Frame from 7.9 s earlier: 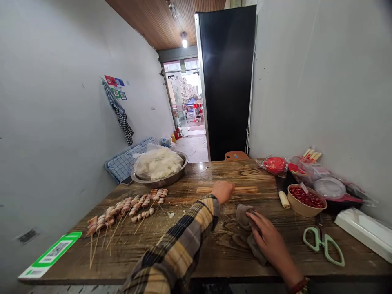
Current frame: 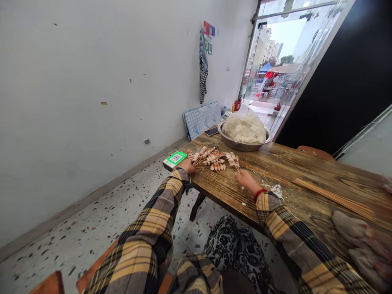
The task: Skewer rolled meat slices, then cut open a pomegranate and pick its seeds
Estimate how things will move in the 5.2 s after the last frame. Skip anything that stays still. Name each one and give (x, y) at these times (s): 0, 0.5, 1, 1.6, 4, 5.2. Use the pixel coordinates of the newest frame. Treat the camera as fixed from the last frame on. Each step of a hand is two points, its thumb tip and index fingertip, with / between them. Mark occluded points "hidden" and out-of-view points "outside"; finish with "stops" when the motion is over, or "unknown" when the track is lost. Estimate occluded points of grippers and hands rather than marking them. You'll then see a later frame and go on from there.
bunch of rolled meat skewers: (213, 159) (212, 158) (215, 159) (219, 156) (342, 174) (339, 179)
left hand: (195, 170)/(194, 166) (209, 176)/(210, 176) (219, 183)/(221, 181) (216, 180)/(213, 173) (275, 161)/(280, 163) (291, 169)/(293, 164)

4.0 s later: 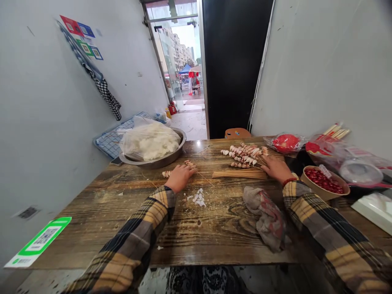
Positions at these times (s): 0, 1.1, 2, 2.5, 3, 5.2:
gray cleaning rag: (265, 216) (260, 214) (150, 194) (173, 250) (198, 197) (109, 204)
left hand: (190, 174)/(197, 171) (198, 180)/(201, 173) (113, 237)/(116, 226) (112, 237)/(114, 224) (110, 237)/(114, 224) outside
right hand: (262, 165)/(261, 156) (257, 218)/(256, 197) (146, 189)/(145, 182) (165, 265)/(157, 248) (193, 194)/(190, 184) (100, 206)/(96, 194)

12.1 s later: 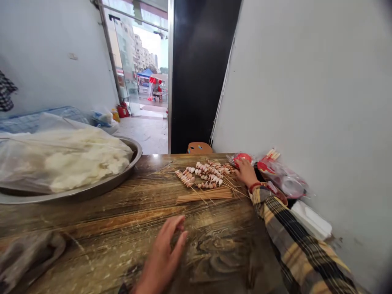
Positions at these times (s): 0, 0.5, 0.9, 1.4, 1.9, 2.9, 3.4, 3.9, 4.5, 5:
pomegranate: hidden hidden hidden (193, 216) (145, 229) (144, 232) (156, 230) (187, 209) (171, 218) (158, 229)
red foam fruit net: (243, 158) (242, 159) (245, 163) (192, 213) (147, 225) (135, 226) (143, 228) (172, 208) (158, 218) (144, 234)
clear plastic bag with red print: (240, 159) (239, 160) (244, 163) (195, 216) (151, 218) (141, 232) (150, 232) (129, 227) (99, 221) (99, 221)
left hand: (187, 232)/(187, 217) (192, 232)/(195, 220) (191, 228)/(192, 219) (178, 231)/(167, 199) (126, 217)/(142, 210) (126, 216)/(132, 224) (129, 216)/(145, 217) unknown
right hand: (237, 169)/(236, 159) (243, 166)/(241, 162) (255, 162)/(254, 160) (208, 207)/(208, 198) (167, 214)/(163, 202) (160, 232)/(152, 224) (148, 257)/(160, 209) (204, 200)/(184, 193) (179, 212)/(176, 199) (153, 238)/(164, 202)

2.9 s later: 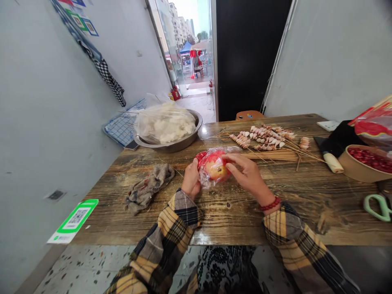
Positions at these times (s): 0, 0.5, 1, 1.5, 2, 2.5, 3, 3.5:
pomegranate: (215, 167) (223, 168) (249, 154) (234, 159) (224, 166) (212, 173) (220, 169) (222, 172)
red foam fruit net: (208, 163) (213, 166) (234, 152) (224, 158) (215, 168) (201, 173) (184, 162) (139, 169)
clear plastic bag with red print: (212, 168) (217, 169) (205, 162) (190, 152) stops
right hand: (228, 166)/(222, 160) (220, 182)/(224, 154) (267, 146)/(244, 141) (242, 154)/(236, 147) (222, 170)/(226, 150) (219, 180)/(215, 164) (219, 182)/(221, 156) (222, 177)/(222, 159)

